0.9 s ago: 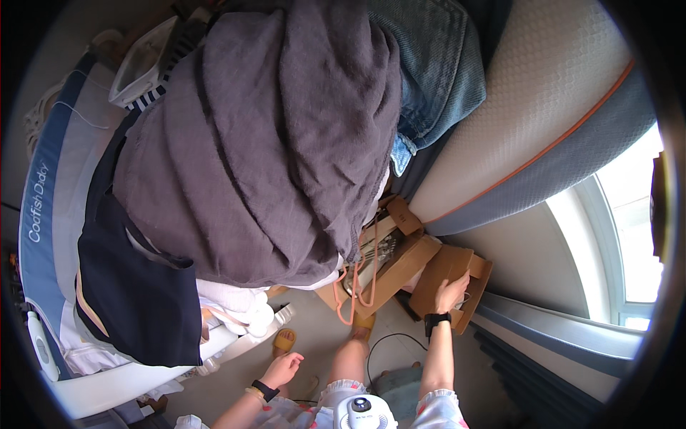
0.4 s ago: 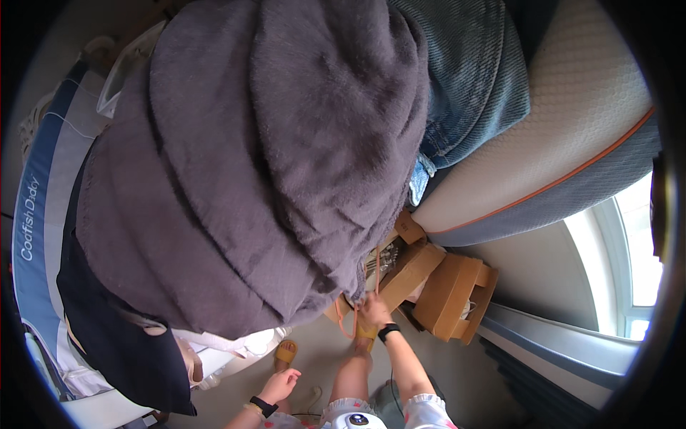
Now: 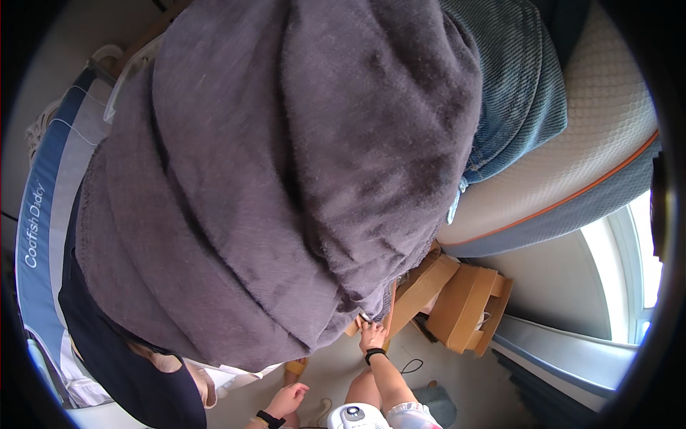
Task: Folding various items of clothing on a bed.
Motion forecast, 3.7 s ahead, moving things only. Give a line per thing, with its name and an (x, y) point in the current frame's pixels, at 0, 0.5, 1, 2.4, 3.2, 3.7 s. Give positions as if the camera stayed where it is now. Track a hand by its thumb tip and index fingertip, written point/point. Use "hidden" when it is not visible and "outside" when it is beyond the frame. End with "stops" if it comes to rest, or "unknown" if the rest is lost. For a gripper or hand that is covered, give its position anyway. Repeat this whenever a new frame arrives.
bunch of pink plastic hangers: (381, 313) (403, 324) (351, 352) (312, 388) (400, 313) (342, 354)
metal clip hanger: hidden hidden hidden hidden (490, 336) (349, 407)
left hand: (304, 389)/(307, 385) (315, 385)/(318, 381) (348, 385)/(349, 374) (302, 422)/(309, 406) (371, 358)/(355, 318) (318, 398)/(309, 371)
right hand: (363, 331)/(365, 321) (427, 358)/(423, 355) (342, 413)/(344, 402) (374, 315)/(374, 310) (516, 375)/(510, 376) (377, 400)/(373, 398)

